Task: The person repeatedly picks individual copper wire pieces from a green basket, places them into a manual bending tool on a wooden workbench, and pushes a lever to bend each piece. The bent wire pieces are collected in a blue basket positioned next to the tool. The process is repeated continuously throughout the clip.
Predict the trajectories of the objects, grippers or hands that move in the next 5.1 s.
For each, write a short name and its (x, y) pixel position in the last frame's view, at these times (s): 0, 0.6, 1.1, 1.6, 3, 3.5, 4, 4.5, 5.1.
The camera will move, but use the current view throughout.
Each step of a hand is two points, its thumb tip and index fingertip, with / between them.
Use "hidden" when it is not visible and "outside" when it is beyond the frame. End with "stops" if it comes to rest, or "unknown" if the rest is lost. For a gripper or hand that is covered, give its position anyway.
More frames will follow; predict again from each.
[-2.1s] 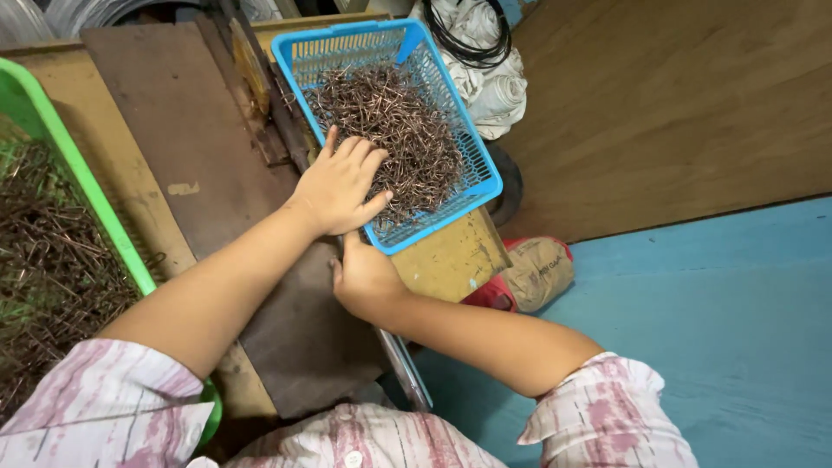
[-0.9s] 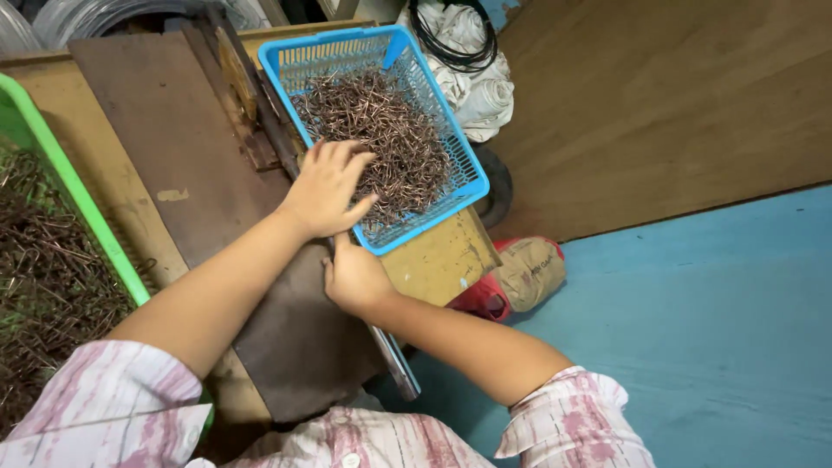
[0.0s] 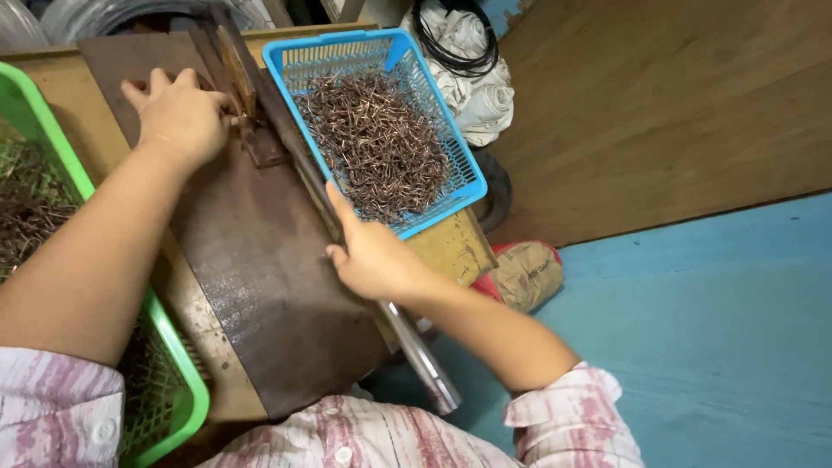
copper wire piece: (243, 121) (275, 162) (184, 192) hidden hidden hidden hidden hidden hidden
left hand: (233, 120)/(236, 113) (255, 182)/(253, 182) (195, 194)/(158, 200) (300, 197)/(230, 96) (133, 253)/(84, 221) (121, 251)/(95, 223) (121, 249)/(126, 225) (98, 232)/(105, 226) outside/(71, 202)
right hand: (330, 250)/(331, 183) (331, 257)/(333, 198) (324, 257)/(327, 201) (324, 255)/(325, 199) (342, 243)/(341, 190) (333, 247)/(329, 189) stops

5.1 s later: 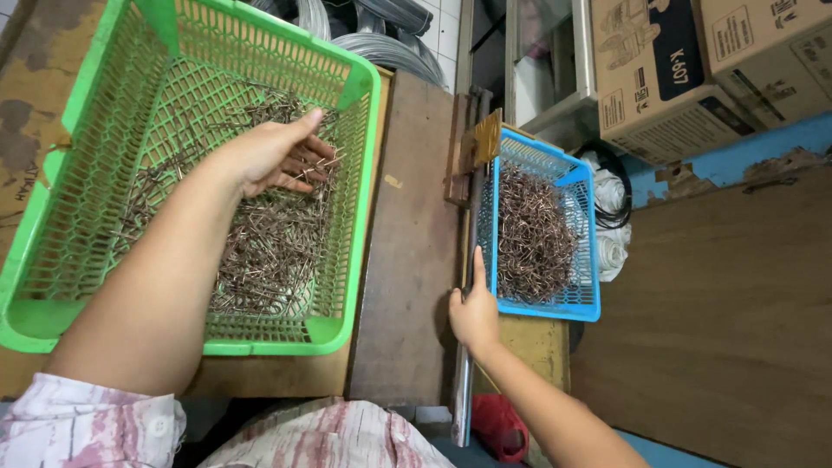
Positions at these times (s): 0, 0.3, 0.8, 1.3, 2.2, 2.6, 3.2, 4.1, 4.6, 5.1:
left hand: (322, 114)/(332, 158) (316, 132)/(328, 159) (325, 177)/(330, 154) (322, 162)/(313, 161) (301, 167)/(295, 162) (304, 159)/(301, 150) (303, 138)/(301, 146) (309, 158)/(306, 158) (306, 176)/(300, 168) (310, 142)/(311, 145)

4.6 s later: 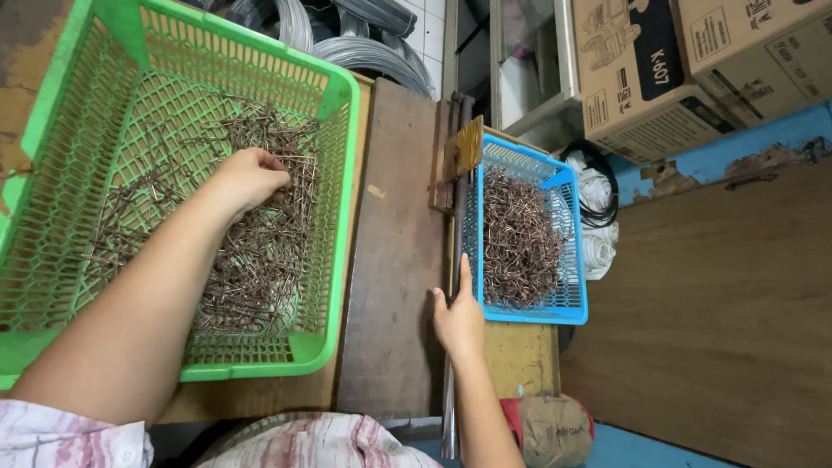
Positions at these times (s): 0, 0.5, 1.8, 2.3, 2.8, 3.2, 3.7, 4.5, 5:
metal lever of bending tool: (456, 263) (457, 264) (459, 269) (479, 271) (474, 269) (470, 269) (464, 267) (455, 269) (451, 269)
copper wire piece: hidden (292, 156) (407, 175) (418, 172) (430, 177) (447, 175) (447, 176) (461, 180) (461, 180)
left hand: (290, 182)/(283, 175) (291, 149)/(293, 151) (379, 190)/(380, 185) (395, 172)/(399, 168) (415, 178)/(420, 172) (425, 177)/(430, 170) (426, 180)/(430, 172) (487, 264)/(517, 246) (485, 274)/(507, 252)
right hand: (437, 293)/(466, 255) (437, 294)/(466, 255) (442, 305)/(466, 257) (461, 309)/(487, 255) (455, 310)/(481, 257) (453, 308)/(478, 260) (451, 310)/(471, 265) (438, 304)/(455, 286) (435, 310)/(455, 293)

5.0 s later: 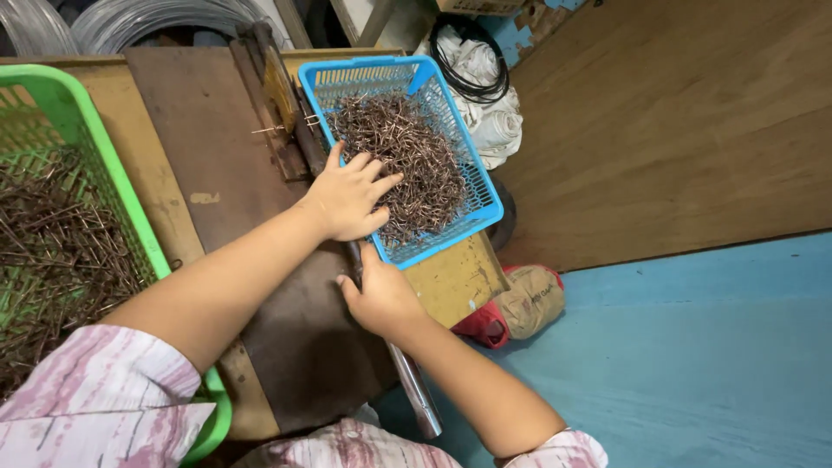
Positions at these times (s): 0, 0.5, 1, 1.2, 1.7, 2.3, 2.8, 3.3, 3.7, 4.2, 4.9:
metal lever of bending tool: (343, 226) (346, 240) (345, 234) (346, 230) (344, 225) (344, 228) (372, 218) (344, 230) (335, 224) (334, 224) (342, 231)
copper wire piece: (283, 126) (283, 126) (283, 126) (283, 126) (283, 126) (281, 139) (303, 166) (311, 166) (206, 240) hidden hidden
left hand: (384, 212)/(397, 178) (384, 213)/(394, 182) (384, 212)/(404, 163) (384, 211)/(402, 165) (361, 196)/(362, 165) (259, 133)/(263, 132) (278, 171)/(278, 165) (299, 207)/(291, 192) (190, 234)/(187, 240) (211, 200)/(99, 110) (148, 271)/(69, 230)
right hand: (341, 280)/(358, 250) (343, 276)/(356, 246) (348, 270)/(360, 243) (347, 271)/(358, 243) (342, 271)/(356, 243) (344, 287)/(360, 234) (373, 266)/(375, 198) (351, 289)/(359, 230) (345, 281)/(353, 225) (342, 280)/(350, 229) (346, 277)/(356, 223)

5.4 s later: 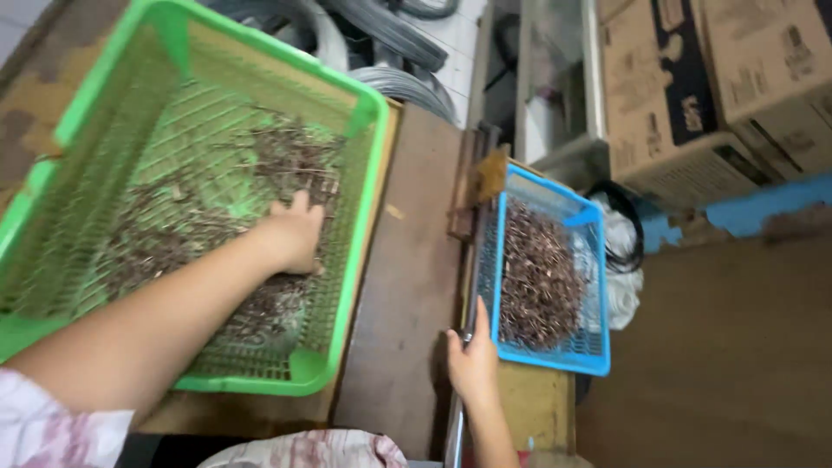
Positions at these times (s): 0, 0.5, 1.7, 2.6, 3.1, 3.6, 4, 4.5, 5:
metal lever of bending tool: (473, 286) (477, 287) (474, 292) (474, 289) (473, 289) (472, 289) (471, 287) (469, 287) (465, 304)
copper wire piece: hidden hidden hidden hidden hidden (326, 200) (322, 194) (324, 192) (368, 216)
left hand: (323, 277)/(312, 222) (309, 255)/(321, 219) (297, 204)/(305, 190) (324, 183)/(320, 177) (319, 167)/(320, 169) (318, 188)/(324, 178) (323, 182)/(334, 176) (323, 197)/(331, 183) (356, 225)/(364, 212)

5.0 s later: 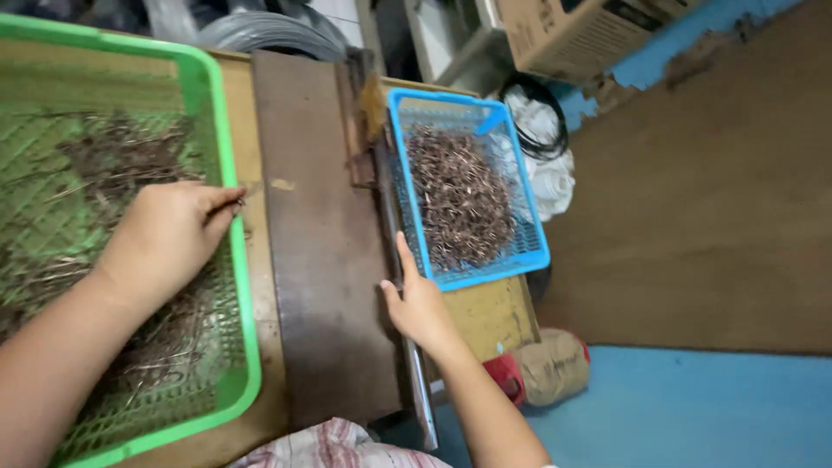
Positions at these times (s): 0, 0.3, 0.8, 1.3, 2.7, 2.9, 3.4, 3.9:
copper wire piece: (248, 194) (310, 162) (341, 145) (360, 142) hidden (371, 147) stops
left hand: (235, 209)/(242, 191) (295, 169)/(306, 167) (314, 144)/(327, 141) (331, 143)/(350, 138) (372, 147)/(376, 122) (446, 223)/(460, 193) (448, 237)/(453, 200) (444, 245)/(456, 208)
right hand: (385, 283)/(403, 231) (389, 287)/(407, 230) (403, 290)/(416, 232) (402, 289)/(414, 233) (397, 287)/(413, 241) (393, 285)/(406, 252) (392, 287)/(409, 254) (391, 290)/(405, 263)

